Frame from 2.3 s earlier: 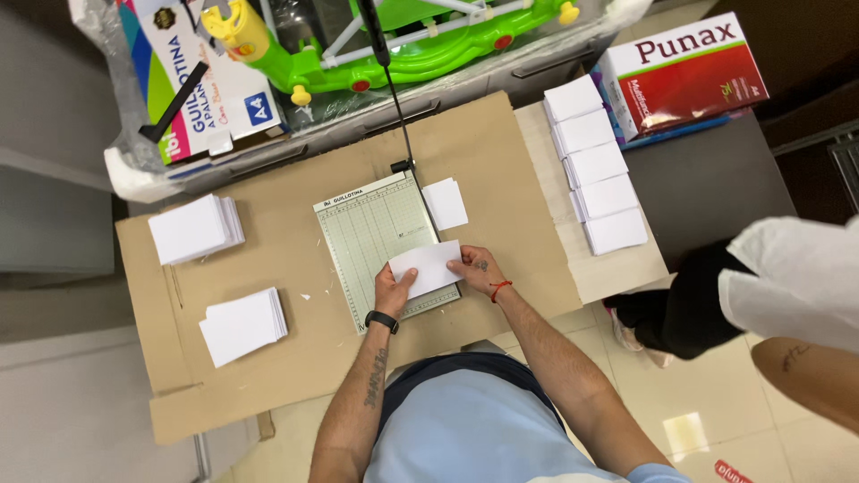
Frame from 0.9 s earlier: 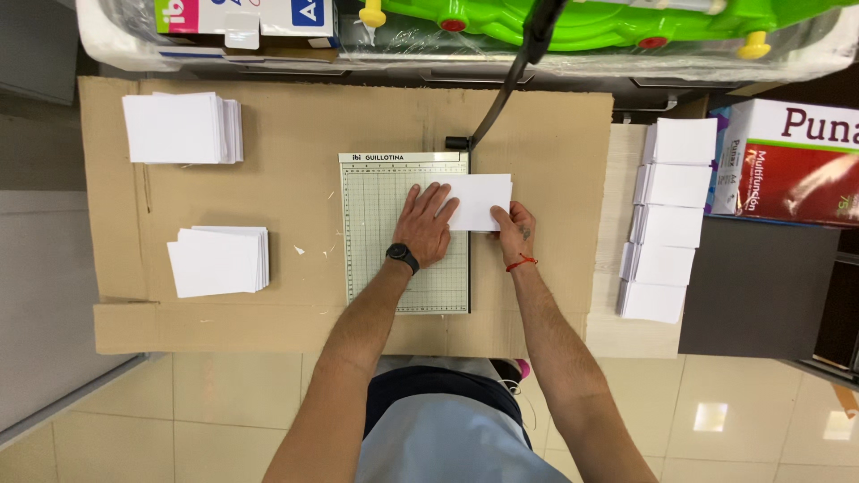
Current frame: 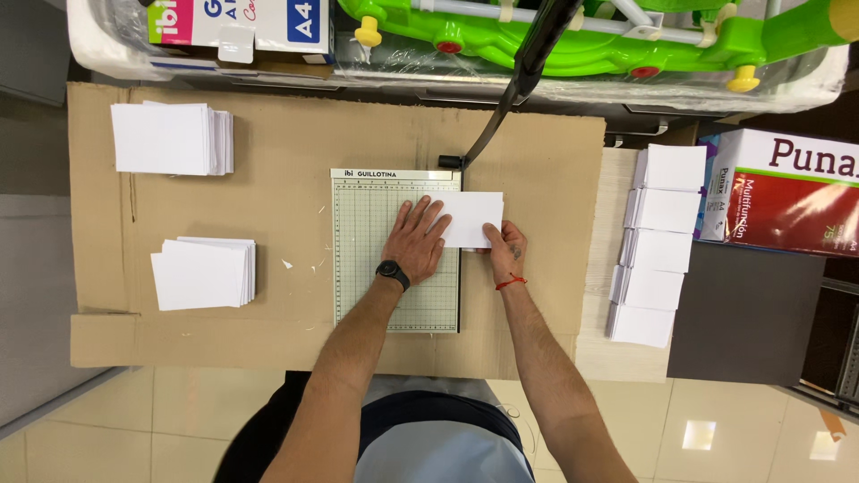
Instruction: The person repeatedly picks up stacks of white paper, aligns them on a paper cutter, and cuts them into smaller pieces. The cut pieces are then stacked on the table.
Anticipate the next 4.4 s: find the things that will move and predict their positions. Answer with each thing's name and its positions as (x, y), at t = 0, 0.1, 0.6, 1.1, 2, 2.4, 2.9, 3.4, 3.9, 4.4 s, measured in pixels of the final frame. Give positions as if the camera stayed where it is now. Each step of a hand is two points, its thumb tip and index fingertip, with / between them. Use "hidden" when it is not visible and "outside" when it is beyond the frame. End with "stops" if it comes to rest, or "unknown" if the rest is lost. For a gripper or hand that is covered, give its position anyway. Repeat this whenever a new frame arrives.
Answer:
black paper cutter blade arm: (515, 89) (515, 89) (515, 89) (515, 89) (454, 307) (497, 213) (502, 97) stops
thin bunch of white paper sheets: (463, 219) (464, 219) (467, 222) (464, 217) (442, 224) (442, 224) (449, 218) (482, 224) (508, 263) (527, 388)
small cut white paper pieces: (480, 230) (480, 230) (480, 230) (480, 230) (480, 230) (480, 230) (480, 230) (480, 230) (511, 265) (529, 391)
left hand: (444, 239)/(450, 218) (445, 241)/(451, 219) (452, 242)/(459, 219) (449, 233)/(459, 208) (440, 245)/(446, 220) (445, 238)/(449, 214) (447, 238)/(444, 214) (458, 244)/(462, 215) (496, 278)/(508, 239) (509, 384)/(528, 349)
right hand: (485, 222)/(485, 226) (486, 223)/(485, 227) (498, 216)/(499, 226) (517, 42)/outside (441, 377)/(452, 372) (488, 237)/(513, 217) (471, 218)/(477, 211) (498, 243)/(501, 243) (523, 360)/(526, 394) (525, 392)/(525, 405)

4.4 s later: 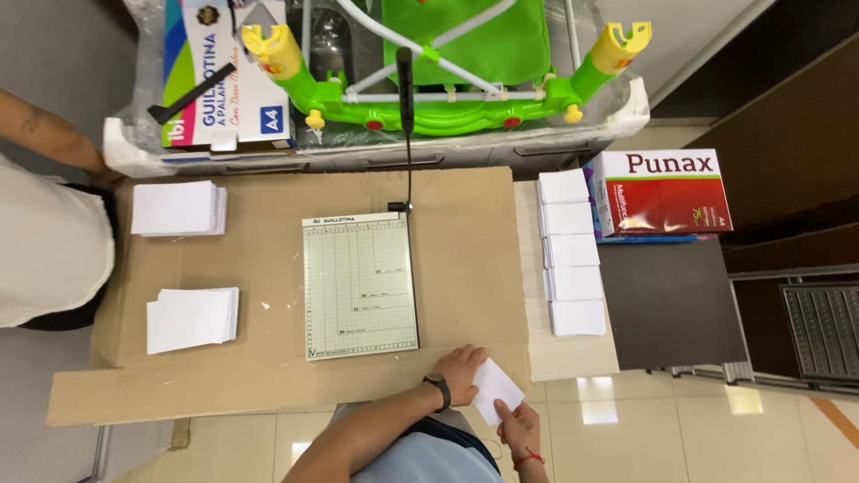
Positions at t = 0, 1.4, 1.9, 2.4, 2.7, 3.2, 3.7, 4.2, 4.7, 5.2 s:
thin bunch of white paper sheets: (495, 389) (348, 312) (364, 310) (497, 340) (576, 323) (573, 312) stops
small cut white paper pieces: (495, 389) (330, 313) (354, 310) (495, 340) (576, 323) (573, 312) stops
left hand: (476, 385)/(488, 349) (338, 314)/(346, 304) (350, 315)/(351, 317) (411, 357)/(415, 344) (433, 385)/(434, 379) (445, 387)/(444, 382) (446, 388)/(446, 384) (436, 384)/(438, 380) (344, 378)/(351, 382) (233, 420)/(238, 419)
right hand: (496, 396)/(498, 410) (363, 311)/(357, 301) (375, 318)/(379, 316) (491, 345)/(492, 347) (576, 341)/(571, 347) (584, 338)/(582, 345) (575, 334)/(583, 334) (482, 365)/(479, 366) (372, 367)/(369, 375) (249, 374)/(252, 374)

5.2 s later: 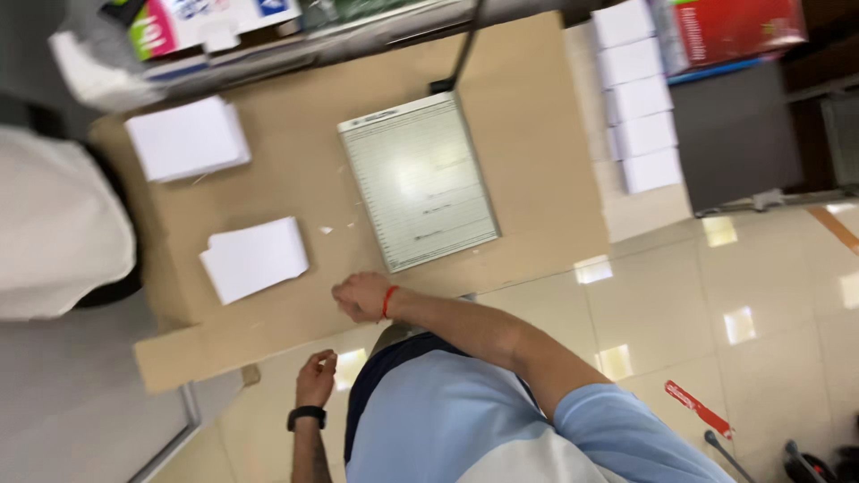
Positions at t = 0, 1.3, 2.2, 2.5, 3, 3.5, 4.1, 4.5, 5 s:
thin bunch of white paper sheets: hidden (256, 259) (256, 261) (310, 267) (430, 227) (424, 219) stops
left hand: (337, 351)/(338, 350) (257, 314)/(225, 302) (241, 304)/(185, 299) (290, 280)/(288, 277) (397, 224)/(405, 218) (401, 221)/(408, 214) stops
right hand: (341, 306)/(343, 306) (277, 281)/(267, 269) (278, 271)/(268, 264) (339, 255)/(330, 256) (449, 223)/(446, 210) (446, 221)/(440, 208) (446, 216)/(444, 206) (448, 216)/(447, 204) (453, 214)/(453, 206)

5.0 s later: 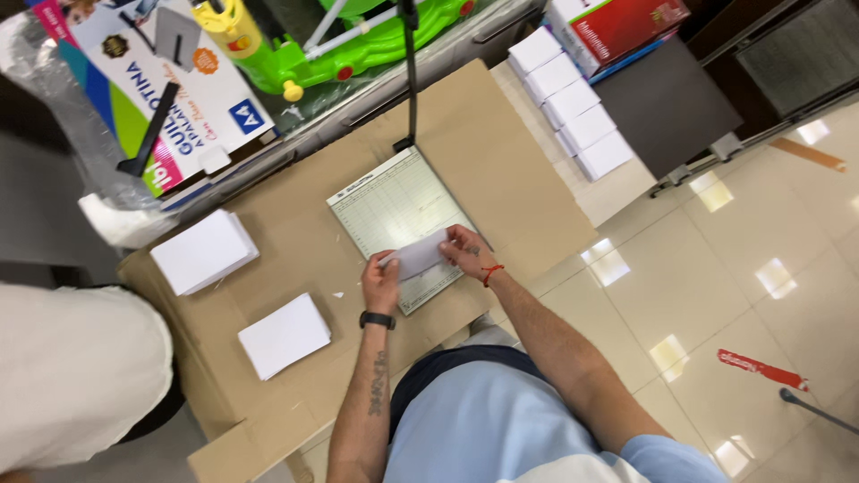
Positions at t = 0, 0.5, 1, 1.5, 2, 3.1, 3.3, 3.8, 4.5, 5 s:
thin bunch of white paper sheets: (419, 254) (417, 238) (419, 252) (426, 225) (414, 243) (435, 171) stops
left hand: (398, 260)/(397, 251) (399, 248)/(390, 240) (408, 258)/(412, 249) (419, 260)/(406, 247) (395, 265)/(401, 274) (434, 191)/(423, 172) stops
right hand: (440, 244)/(438, 238) (426, 248)/(429, 243) (431, 249)/(426, 244) (430, 238)/(433, 235) (440, 249)/(443, 247) (460, 179)/(462, 180) stops

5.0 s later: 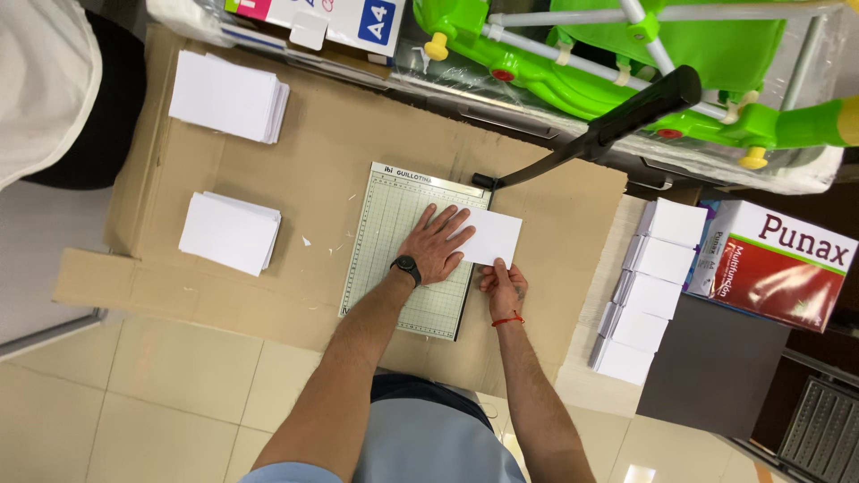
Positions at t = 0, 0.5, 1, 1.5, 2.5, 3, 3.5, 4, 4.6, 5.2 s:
black paper cutter blade arm: (591, 140) (591, 140) (591, 140) (591, 140) (470, 328) (579, 146) (551, 145) stops
thin bunch of white paper sheets: (483, 236) (481, 237) (482, 240) (489, 246) (478, 243) (478, 243) (484, 251) (496, 253) stops
left hand: (464, 254)/(477, 227) (465, 256)/(478, 231) (464, 259)/(475, 234) (469, 260)/(483, 232) (469, 252)/(481, 226) (471, 257)/(485, 226) (472, 262)/(485, 237) (463, 255)/(474, 230) (397, 340)/(397, 307) (265, 381)/(267, 374)
right hand: (498, 256)/(494, 264) (501, 254)/(492, 264) (496, 257)/(490, 266) (567, 187)/(596, 176) (447, 401)/(465, 388) (610, 133)/(612, 149) (480, 242)/(479, 247) (514, 258)/(515, 261) (441, 347)/(443, 361) (268, 329)/(262, 321)

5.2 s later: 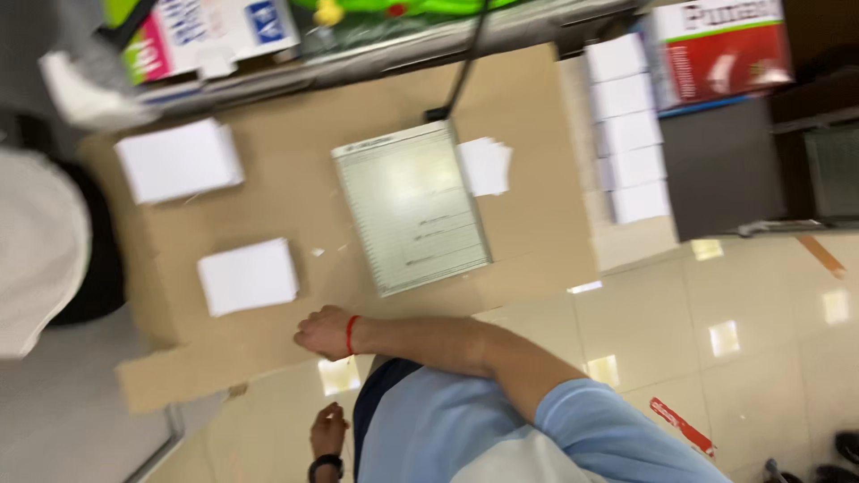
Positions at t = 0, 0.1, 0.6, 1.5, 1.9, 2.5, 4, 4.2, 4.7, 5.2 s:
thin bunch of white paper sheets: (247, 276) (247, 276) (247, 276) (247, 276) (247, 276) (233, 273) (457, 217) stops
left hand: (342, 397)/(341, 393) (340, 424)/(338, 420) (332, 402)/(333, 395) (328, 410)/(330, 404) (322, 413)/(325, 406) (319, 409)/(322, 404) (438, 222)/(436, 213) stops
right hand: (318, 347)/(309, 343) (308, 357)/(300, 359) (280, 295)/(256, 280) (265, 290)/(248, 269) (270, 295)/(250, 266) (264, 287)/(244, 273) (478, 214)/(481, 202) (475, 207)/(476, 196) stops

